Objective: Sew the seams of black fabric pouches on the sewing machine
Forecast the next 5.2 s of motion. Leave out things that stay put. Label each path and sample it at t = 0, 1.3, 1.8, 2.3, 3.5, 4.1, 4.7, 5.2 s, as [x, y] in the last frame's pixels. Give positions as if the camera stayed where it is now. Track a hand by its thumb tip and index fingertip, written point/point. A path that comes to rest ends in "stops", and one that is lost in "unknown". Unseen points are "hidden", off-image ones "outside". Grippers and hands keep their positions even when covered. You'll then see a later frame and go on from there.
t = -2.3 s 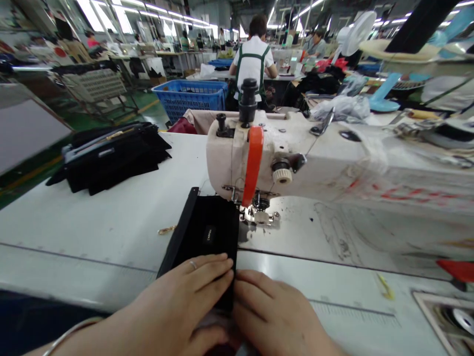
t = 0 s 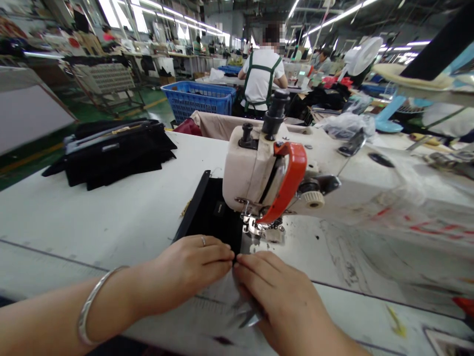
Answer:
black fabric pouch with small label: [213, 218] [211, 186] [207, 183] [198, 254] [197, 234] [198, 237] [199, 208] [210, 187]
metal thread snips: [250, 314] [250, 263] [251, 266] [246, 273] [267, 279] [263, 286] [256, 265] [257, 264]
left hand: [223, 275]/[236, 274] [233, 217]/[239, 223] [228, 214]/[232, 219] [224, 233]/[235, 229] [232, 279]/[245, 253] [228, 283]/[244, 260] [232, 245]/[241, 233] [226, 226]/[236, 222]
right hand: [256, 290]/[232, 272] [251, 249]/[241, 233] [253, 255]/[241, 235] [255, 267]/[234, 247] [273, 273]/[245, 253] [272, 278]/[239, 251] [261, 256]/[243, 234] [271, 236]/[268, 235]

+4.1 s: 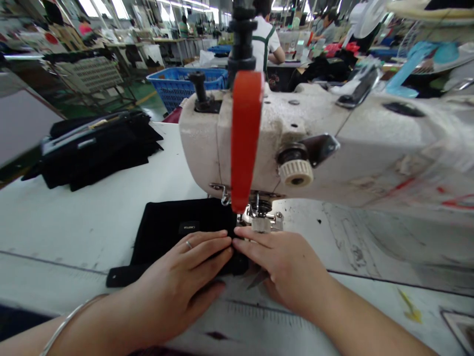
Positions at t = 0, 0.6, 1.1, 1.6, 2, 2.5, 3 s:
black fabric pouch with small label: [184, 231] [184, 201] [193, 176] [182, 196] [184, 196] [183, 190] [184, 186]
metal thread snips: [258, 277] [251, 256] [251, 255] [251, 254] [246, 261] [246, 249] [249, 243]
left hand: [219, 277]/[236, 252] [221, 237]/[232, 224] [213, 218]/[225, 212] [224, 232]/[231, 229] [221, 230]/[230, 229] [224, 213]/[230, 222] [227, 211]/[231, 218]
right hand: [267, 268]/[231, 242] [256, 246]/[236, 224] [264, 224]/[262, 224] [246, 238]/[235, 235] [255, 240]/[237, 232] [256, 228]/[238, 221] [257, 227]/[239, 218]

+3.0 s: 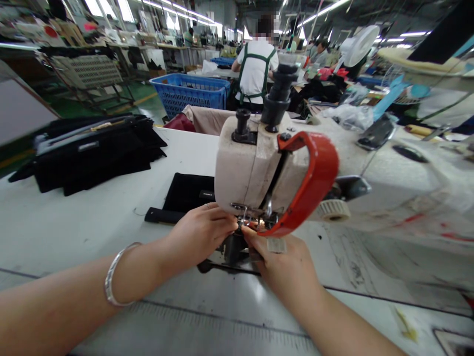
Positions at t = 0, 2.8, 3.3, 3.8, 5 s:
right hand: [264, 242]/[245, 232] outside unknown

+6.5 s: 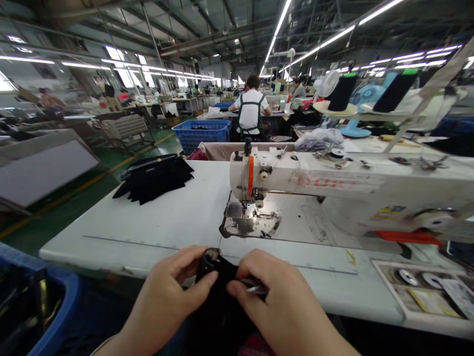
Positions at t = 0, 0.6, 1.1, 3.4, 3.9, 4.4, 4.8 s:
black fabric pouch with small label: [221, 302] [223, 312] [230, 305] [207, 241] [220, 220] [224, 222] [218, 219]
metal thread snips: [256, 288] [264, 287] [299, 279] [245, 244] [241, 232] [245, 240] [246, 241]
left hand: [213, 273]/[218, 257] [217, 276]/[218, 269] [211, 263]/[212, 267] [236, 217]/[237, 220] unknown
right hand: [238, 287]/[243, 292] [242, 286]/[250, 294] [271, 280]/[276, 288] [243, 232]/[232, 228] [245, 222]/[236, 216] [245, 229]/[238, 222] [246, 230]/[239, 224]

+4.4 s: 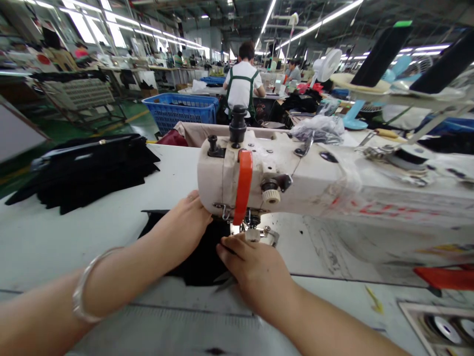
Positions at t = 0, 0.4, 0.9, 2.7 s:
black fabric pouch with small label: [194, 251] [184, 246] [183, 245] outside
metal thread snips: [227, 280] [229, 285] [244, 277] outside
left hand: [219, 217]/[231, 214] [211, 248]/[228, 238] [217, 284]/[228, 231] [179, 333]/[191, 288]
right hand: [228, 261]/[217, 247] [228, 265]/[219, 251] [253, 268]/[230, 256] outside

